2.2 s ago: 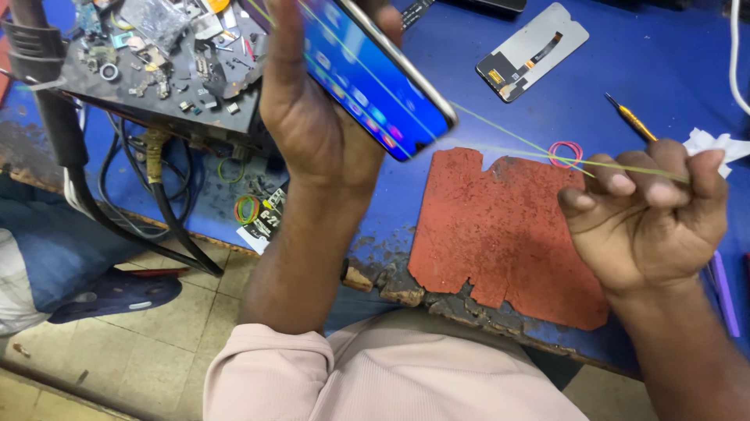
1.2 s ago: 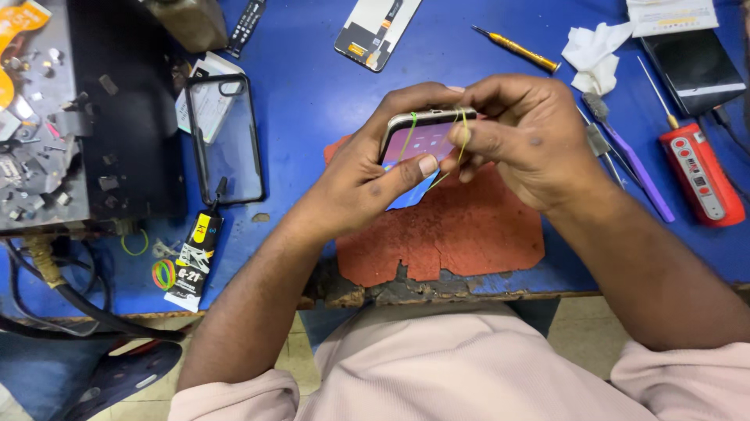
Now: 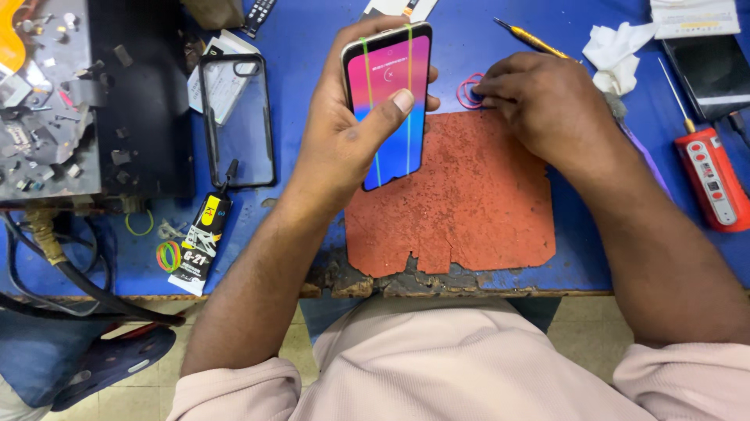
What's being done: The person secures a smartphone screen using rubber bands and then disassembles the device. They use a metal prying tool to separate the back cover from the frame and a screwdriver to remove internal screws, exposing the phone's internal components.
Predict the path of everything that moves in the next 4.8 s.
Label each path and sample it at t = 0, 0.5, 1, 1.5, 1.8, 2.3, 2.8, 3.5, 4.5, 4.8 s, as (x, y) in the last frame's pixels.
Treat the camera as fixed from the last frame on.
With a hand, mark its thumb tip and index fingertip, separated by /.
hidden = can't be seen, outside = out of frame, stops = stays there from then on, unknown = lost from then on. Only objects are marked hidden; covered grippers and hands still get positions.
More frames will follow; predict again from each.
smartphone: (388, 103) (398, 119) (435, 150) (453, 112) (453, 88) (426, 115) (392, 113) (389, 77) (360, 91) (369, 91)
yellow-green rubber band: (410, 88) (416, 104) (457, 141) (490, 94) (452, 88) (404, 109) (413, 100) hidden (342, 105) (346, 105)
pink rubber band: (472, 91) (473, 71) (537, 64) (498, 90) (452, 110) (429, 104) (414, 149) (393, 90) (376, 111) (382, 122)
left hand: (411, 93)/(396, 33) (416, 108)/(425, 74) (450, 147)/(458, 101) (461, 146)/(417, 55) (448, 134)/(418, 27) (419, 125)/(437, 62) (367, 59)/(400, 19) (423, 81)/(404, 48) (324, 42)/(395, 29) (336, 48)/(406, 53)
right hand: (492, 103)/(481, 90) (493, 73)/(488, 68) (533, 80)/(530, 52) (480, 101)/(490, 72) (448, 139)/(475, 66) (464, 118)/(456, 109) (438, 161)/(432, 100) (414, 157)/(422, 126) (421, 179)/(428, 166) (457, 154)/(466, 146)

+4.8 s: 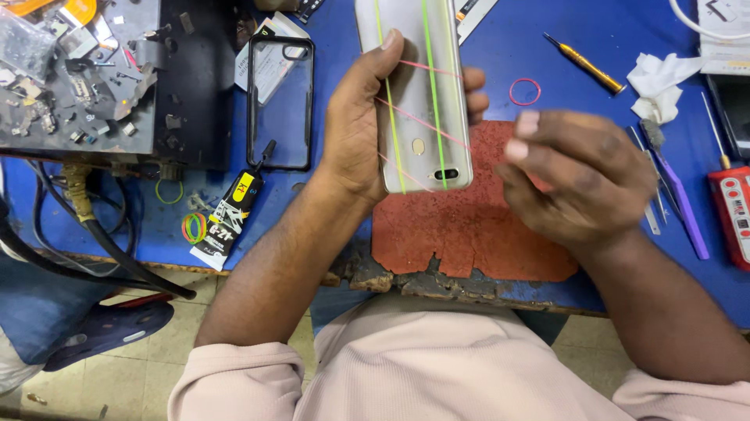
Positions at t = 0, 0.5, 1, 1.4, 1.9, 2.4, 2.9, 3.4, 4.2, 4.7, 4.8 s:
smartphone: (415, 88) (468, 141) (491, 104) (518, 112) (412, 58) (494, 103) (498, 107) (517, 102) (460, 88) (409, 106) (371, 82)
yellow-green rubber band: (390, 99) (438, 108) (488, 117) (527, 127) (436, 59) (510, 110) (512, 113) hidden hidden (389, 125) (352, 100)
pink rubber band: (422, 120) (491, 142) (455, 84) (488, 126) (401, 71) (450, 128) (458, 138) hidden hidden (431, 145) (400, 115)
pink rubber band: (525, 91) (525, 91) (525, 91) (525, 91) (525, 91) (545, 93) (612, 61) (551, 94) (480, 97) (483, 79) (498, 45)
left hand: (390, 42)/(455, 54) (432, 61)/(468, 70) (433, 74)/(441, 73) (483, 149)/(483, 120) (441, 78)/(430, 28) (485, 136)/(492, 96) (487, 145)/(499, 106) (515, 145)/(514, 62) (499, 136)/(445, 27) (419, 78)/(420, 23) (368, 46)/(367, 7)
right hand: (496, 159)/(510, 151) (514, 124)/(522, 115) (524, 127)/(527, 122) (551, 86)/(595, 34) (523, 99)/(528, 92) (545, 79)/(563, 75) (614, 76)/(638, 21) (511, 132)/(557, 50) (475, 143)/(503, 108) (539, 109)/(551, 114) (616, 79)/(624, 87)

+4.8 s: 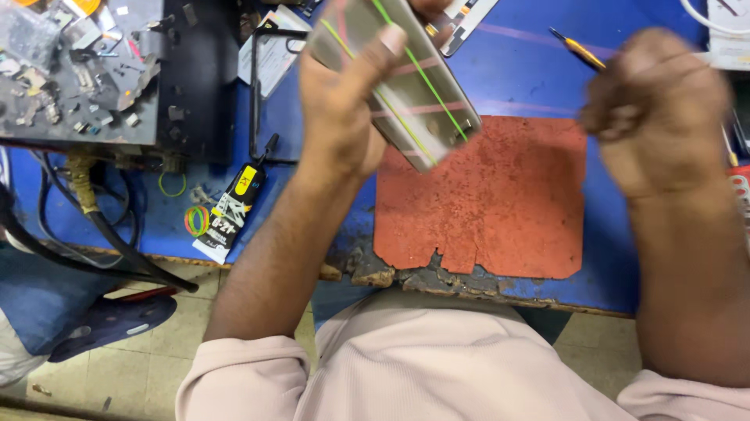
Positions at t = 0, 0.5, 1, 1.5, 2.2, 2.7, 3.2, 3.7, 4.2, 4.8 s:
smartphone: (395, 76) (454, 75) (482, 115) (443, 88) (472, 83) (442, 73) (412, 67) (402, 60) (494, 143) (520, 108)
yellow-green rubber band: (375, 94) (420, 110) (459, 124) (428, 101) (449, 82) (426, 79) (397, 74) (404, 85) (482, 139) (512, 113)
pink rubber band: (422, 110) (453, 134) (480, 154) (476, 141) (470, 122) (440, 109) (434, 117) (429, 103) (477, 186) (513, 76)
pink rubber band: (527, 41) (469, 85) (505, 86) (563, 64) (474, 71) (554, 80) (430, 100) (408, 64) (493, 146) (528, 140)
left hand: (395, 40)/(395, 2) (474, 64)/(460, 21) (496, 97)/(499, 61) (455, 60)/(447, 21) (495, 102)/(503, 67) (467, 76)/(470, 40) (422, 53)/(414, 28) (382, 27)/(425, 31) (473, 76)/(525, 109) (481, 91)/(474, 34)
right hand: (636, 82)/(643, 91) (457, 188)/(491, 140) (509, 151)/(529, 115) (592, 125)/(636, 88) (507, 151)/(525, 108) (651, 73)/(661, 87) (447, 192)/(432, 158) (447, 202)/(422, 177) (523, 117)/(525, 99) (548, 133)/(504, 116)

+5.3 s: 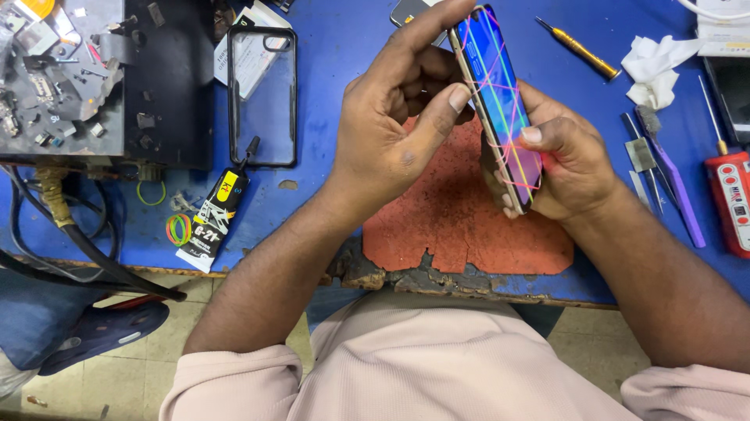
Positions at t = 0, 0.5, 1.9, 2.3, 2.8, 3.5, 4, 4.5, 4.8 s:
smartphone: (496, 109) (494, 106) (466, 98) (460, 92) (461, 86) (474, 121) (473, 131) (483, 131) (480, 129)
yellow-green rubber band: (487, 112) (488, 108) (448, 113) (443, 112) (440, 94) (450, 126) (450, 132) stops
pink rubber band: (490, 76) (492, 80) (459, 73) (456, 67) (460, 66) (475, 103) (476, 115) (484, 115) (482, 112)
pink rubber band: (506, 140) (503, 143) (476, 129) (468, 125) (469, 121) (475, 161) stops
left hand: (464, 93)/(454, 13) (466, 114)/(453, 25) (442, 79)/(434, 46) (419, 65)/(435, 29) (386, 45)/(431, 26) (420, 61)/(451, 41) (428, 73)/(467, 57) (419, 69)/(456, 54) (423, 72)/(455, 58)
right hand: (529, 130)/(478, 98) (522, 135)/(470, 85) (495, 140)/(533, 89) (486, 130)/(516, 71) (485, 132)/(512, 63) (542, 104)/(452, 117) (537, 120)/(442, 130) (546, 114)/(446, 129) (540, 113)/(446, 130)

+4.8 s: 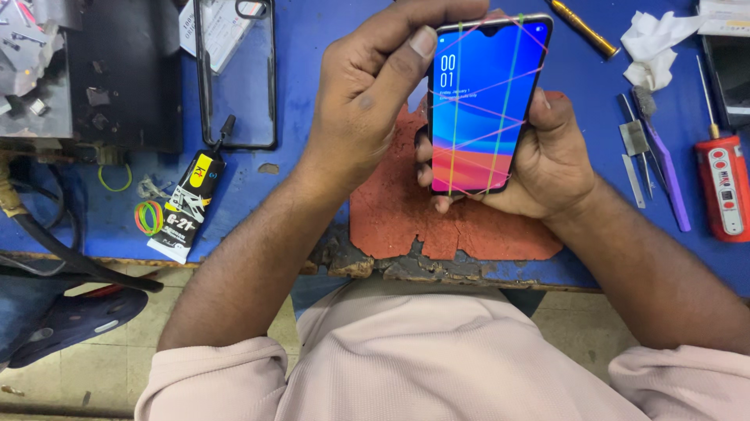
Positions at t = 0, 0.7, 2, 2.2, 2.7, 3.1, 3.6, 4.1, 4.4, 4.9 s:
smartphone: (485, 105) (491, 104) (493, 106) (490, 107) (464, 88) (468, 83) (461, 79) (470, 75) (467, 76) (459, 78)
yellow-green rubber band: (457, 110) (462, 105) (463, 108) (461, 109) (442, 92) (445, 89) (441, 84) (450, 84) (448, 81) (442, 83)
pink rubber band: (489, 85) (494, 82) (494, 89) (491, 90) (463, 59) (467, 58) (463, 52) (462, 49) (461, 47) (459, 43)
pink rubber band: (478, 143) (481, 142) (482, 145) (479, 146) (465, 121) (466, 117) (464, 112) (469, 111) (469, 109) (463, 108)
left hand: (425, 37)/(462, 20) (430, 39)/(448, 17) (432, 42)/(461, 25) (427, 43)/(454, 24) (402, 23)/(422, 14) (404, 26)/(421, 10) (398, 21)/(416, 15) (404, 30)/(419, 13) (404, 30)/(421, 13) (391, 26)/(411, 8)
right hand: (552, 88)/(445, 106) (555, 92)/(437, 101) (546, 113)/(450, 103) (552, 112)/(446, 101) (481, 149)/(457, 62) (497, 104)/(457, 82) (509, 100)/(461, 70) (489, 106)/(469, 75) (462, 121)/(467, 72) (471, 135)/(470, 68)

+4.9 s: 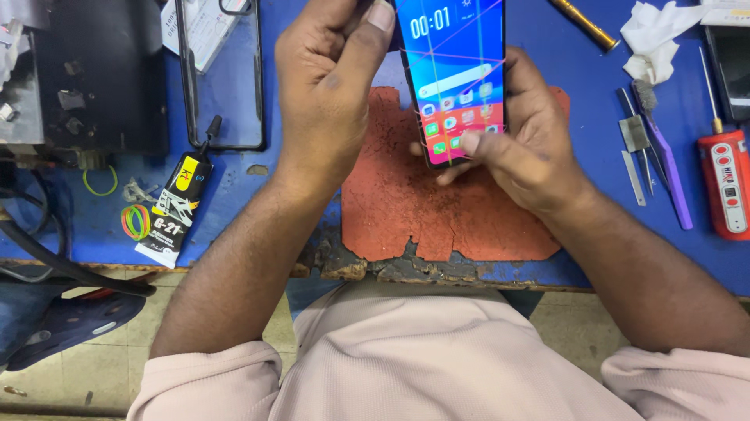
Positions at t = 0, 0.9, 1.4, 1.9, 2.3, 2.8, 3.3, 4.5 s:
smartphone: (455, 70) (452, 73) (450, 77) (456, 77) (470, 77) (461, 74) (470, 64) (484, 71)
yellow-green rubber band: (437, 76) (433, 78) (428, 81) (436, 82) (452, 82) (442, 79) (447, 70) (463, 72)
pink rubber band: (455, 33) (454, 32) (451, 34) (455, 35) (468, 35) (461, 34) (466, 19) (488, 36)
pink rubber band: (459, 103) (453, 92) (454, 95) (459, 93) (470, 91) (464, 91) (469, 78) (484, 95)
left hand: (381, 15)/outside (383, 20)/(402, 12) (380, 12)/(399, 27) (386, 18)/(406, 25) (401, 27)/(416, 29) (394, 25)/(416, 18) (435, 59)/outside (464, 117)/outside
right hand: (468, 131)/(467, 59) (451, 167)/(474, 55) (472, 168)/(461, 44) (462, 169)/(470, 55) (449, 155)/(477, 60) (504, 112)/(476, 63) (532, 89)/(484, 54) (515, 93)/(486, 61)

